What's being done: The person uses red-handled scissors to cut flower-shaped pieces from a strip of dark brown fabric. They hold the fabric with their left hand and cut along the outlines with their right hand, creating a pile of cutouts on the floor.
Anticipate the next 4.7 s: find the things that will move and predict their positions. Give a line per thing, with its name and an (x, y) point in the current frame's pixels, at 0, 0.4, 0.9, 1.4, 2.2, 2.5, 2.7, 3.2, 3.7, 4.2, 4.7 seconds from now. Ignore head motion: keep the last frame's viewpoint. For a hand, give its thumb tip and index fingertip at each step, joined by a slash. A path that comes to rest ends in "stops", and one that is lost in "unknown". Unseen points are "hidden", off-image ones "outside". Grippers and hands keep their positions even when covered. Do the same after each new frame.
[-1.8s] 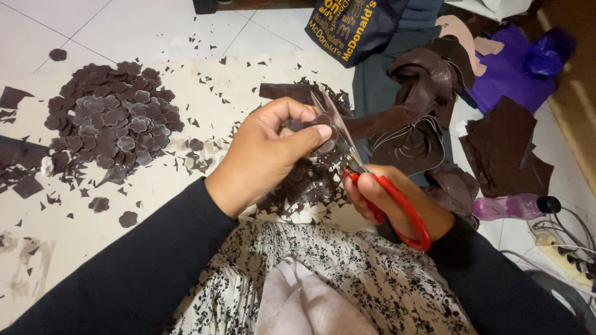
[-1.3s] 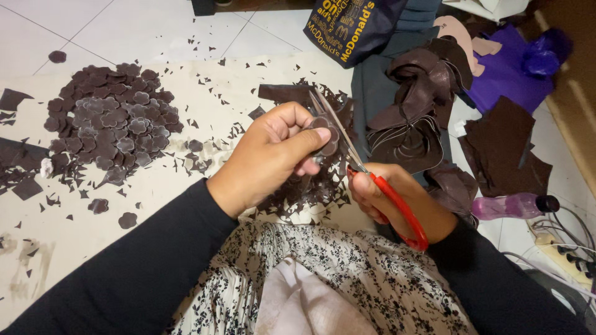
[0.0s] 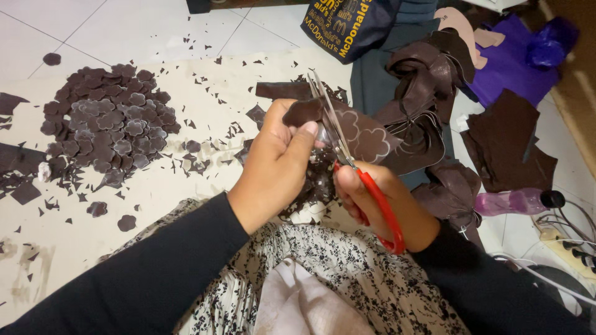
brown fabric strip with flower outlines: (363, 135) (300, 167) stops
left hand: (315, 126)/(316, 113) (303, 113)/(304, 121) (307, 115)/(305, 123) (310, 118)/(313, 122) (308, 114)/(307, 124) (306, 115)/(306, 122) (307, 115)/(307, 121) (313, 121)/(313, 126) (307, 122)/(307, 125) (307, 123)/(310, 121) (314, 123)/(315, 123)
right hand: (344, 171)/(352, 200) (343, 175)/(347, 204) (342, 175)/(347, 200) (348, 180)/(340, 206) (342, 170)/(341, 201) (342, 172)/(353, 204) (344, 172)/(349, 203) (351, 172)/(352, 199) (347, 174)/(361, 200) (347, 174)/(356, 200) (357, 175)/(348, 204)

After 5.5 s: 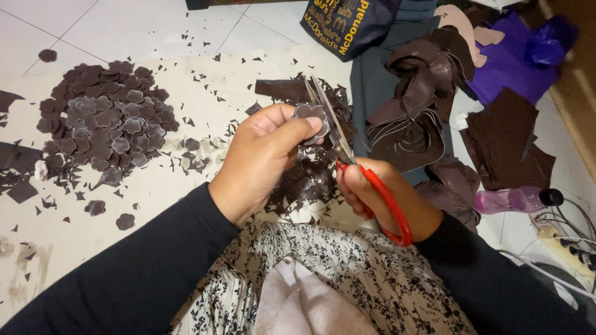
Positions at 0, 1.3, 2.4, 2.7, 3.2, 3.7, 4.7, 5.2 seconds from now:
red-handled scissors: (347, 160) (346, 167) (372, 137) (359, 132) (346, 137) (366, 124) (370, 115) (414, 116)
brown fabric strip with flower outlines: (298, 169) (294, 165) (307, 168) (311, 177) (308, 176) (346, 153) (341, 148) (338, 123)
brown fabric flower cutout: (311, 123) (302, 114) (307, 121) (316, 126) (310, 126) (217, 72) hidden hidden
left hand: (314, 121)/(315, 128) (306, 116)/(306, 117) (311, 125)/(323, 115) (310, 134)/(326, 112) (304, 130)/(323, 108) (209, 72)/(219, 55) (305, 158)/(314, 147) (308, 159)/(314, 126)
right hand: (351, 166)/(352, 195) (350, 187)/(341, 200) (342, 159)/(351, 176) (318, 165)/(336, 142) (317, 179)/(301, 148) (337, 147)/(328, 144) (348, 143)/(347, 129) (355, 146)/(369, 134)

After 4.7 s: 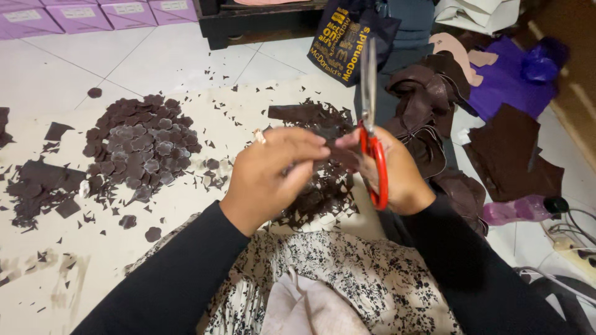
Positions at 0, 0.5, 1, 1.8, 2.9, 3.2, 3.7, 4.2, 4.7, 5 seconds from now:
red-handled scissors: (368, 128) (405, 127) (384, 128) (377, 137) (344, 163) (344, 162) (351, 167) stops
brown fabric strip with flower outlines: (343, 156) (340, 135) (306, 152) (313, 172) (311, 129) (311, 128) (309, 129) (312, 137) (318, 150) (318, 150)
left hand: (311, 164)/(318, 154) (314, 165)/(317, 137) (313, 161)/(315, 146) (297, 143)/(321, 150) (309, 125)/(305, 122) (309, 123)/(305, 121) (306, 121)/(300, 118) (312, 127)/(308, 120) (318, 132)/(314, 130) (317, 131)/(312, 131)
right hand: (350, 153)/(349, 141) (355, 155)/(367, 144) (351, 159)/(364, 148) (345, 168)/(358, 156) (332, 178)/(337, 184) (336, 169)/(345, 192) (339, 173)/(336, 186) (340, 176)/(345, 189) (346, 174)/(353, 195) (343, 175)/(351, 197)

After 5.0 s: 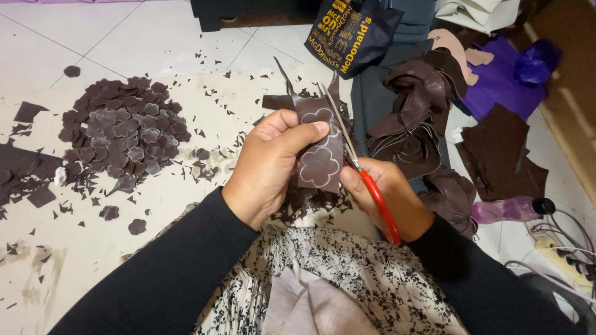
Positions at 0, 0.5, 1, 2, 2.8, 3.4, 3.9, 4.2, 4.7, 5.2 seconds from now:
red-handled scissors: (356, 164) (357, 167) (360, 172) (360, 149) (339, 159) (344, 161) (349, 162) (347, 161) (338, 157) (341, 160)
brown fabric strip with flower outlines: (319, 145) (314, 151) (305, 158) (308, 105) (285, 116) (281, 114) (283, 114) (284, 116) (286, 120) (275, 116)
left hand: (319, 125)/(313, 124) (321, 130)/(326, 132) (316, 134)/(320, 135) (338, 154)/(333, 155) (311, 119)/(319, 129) (310, 119)/(316, 127) (313, 124)/(320, 133) (311, 119)/(314, 121) (307, 116)/(314, 118) (301, 111)/(303, 112)
right hand: (343, 172)/(350, 194) (348, 176)/(351, 194) (347, 185)/(356, 198) (349, 158)/(341, 174) (331, 163)/(334, 187) (333, 167)/(338, 189) (340, 168)/(344, 189) (338, 169)/(343, 188) (330, 162)/(322, 182) (330, 168)/(330, 190)

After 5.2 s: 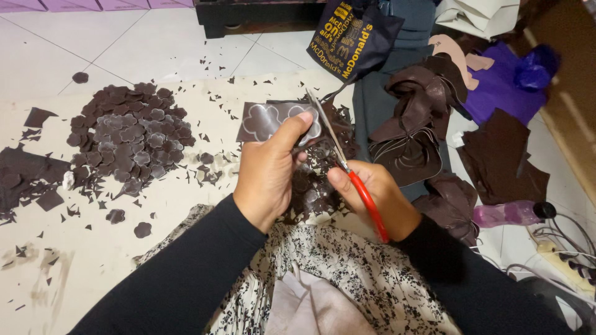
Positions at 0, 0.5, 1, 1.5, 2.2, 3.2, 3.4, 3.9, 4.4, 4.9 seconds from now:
red-handled scissors: (344, 165) (350, 167) (352, 169) (352, 170) (350, 174) (351, 168) (352, 170) (353, 173) (347, 172) (324, 143)
brown fabric strip with flower outlines: (279, 123) (285, 118) (288, 93) (298, 99) (302, 99) (304, 104) (308, 102) (312, 101) (311, 100) (288, 76)
left hand: (305, 117)/(306, 119) (317, 123)/(320, 125) (310, 121)/(307, 107) (314, 128)/(310, 113) (310, 131)/(309, 112) (318, 132)/(320, 126) (320, 133)/(320, 125) (319, 133)/(316, 122) (320, 134)/(321, 119) (295, 108)/(291, 100)
right hand: (332, 172)/(333, 195) (342, 175)/(339, 194) (339, 178)/(354, 200) (341, 180)/(351, 196) (342, 185)/(352, 201) (350, 179)/(348, 199) (350, 185)/(349, 200) (344, 185)/(354, 198) (341, 185)/(344, 197) (316, 150)/(326, 170)

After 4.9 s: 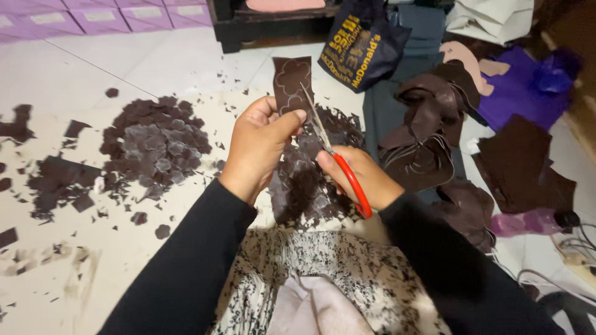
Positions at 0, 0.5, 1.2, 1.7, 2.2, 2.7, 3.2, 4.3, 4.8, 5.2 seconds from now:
red-handled scissors: (329, 149) (296, 118) (276, 107) (285, 134) (293, 142) (284, 138) stops
brown fabric strip with flower outlines: (293, 87) (255, 63) (234, 48) (244, 74) (248, 72) (235, 71) (233, 68) (242, 59) (252, 63) (261, 73)
left hand: (300, 116)/(297, 109) (271, 85)/(267, 84) (250, 71)/(245, 70) (253, 102)/(251, 94) (256, 105)/(250, 97) (250, 98)/(245, 93) (252, 94)/(245, 90) (243, 88)/(239, 89) (249, 91)/(244, 85) (243, 90)/(228, 67)
right hand: (321, 156)/(331, 175) (290, 124)/(296, 151) (268, 114)/(280, 144) (285, 146)/(285, 166) (283, 153)/(303, 166) (276, 148)/(285, 163) (268, 139)/(274, 163) (275, 143)/(285, 168) (276, 142)/(285, 166) (275, 148)/(281, 163)

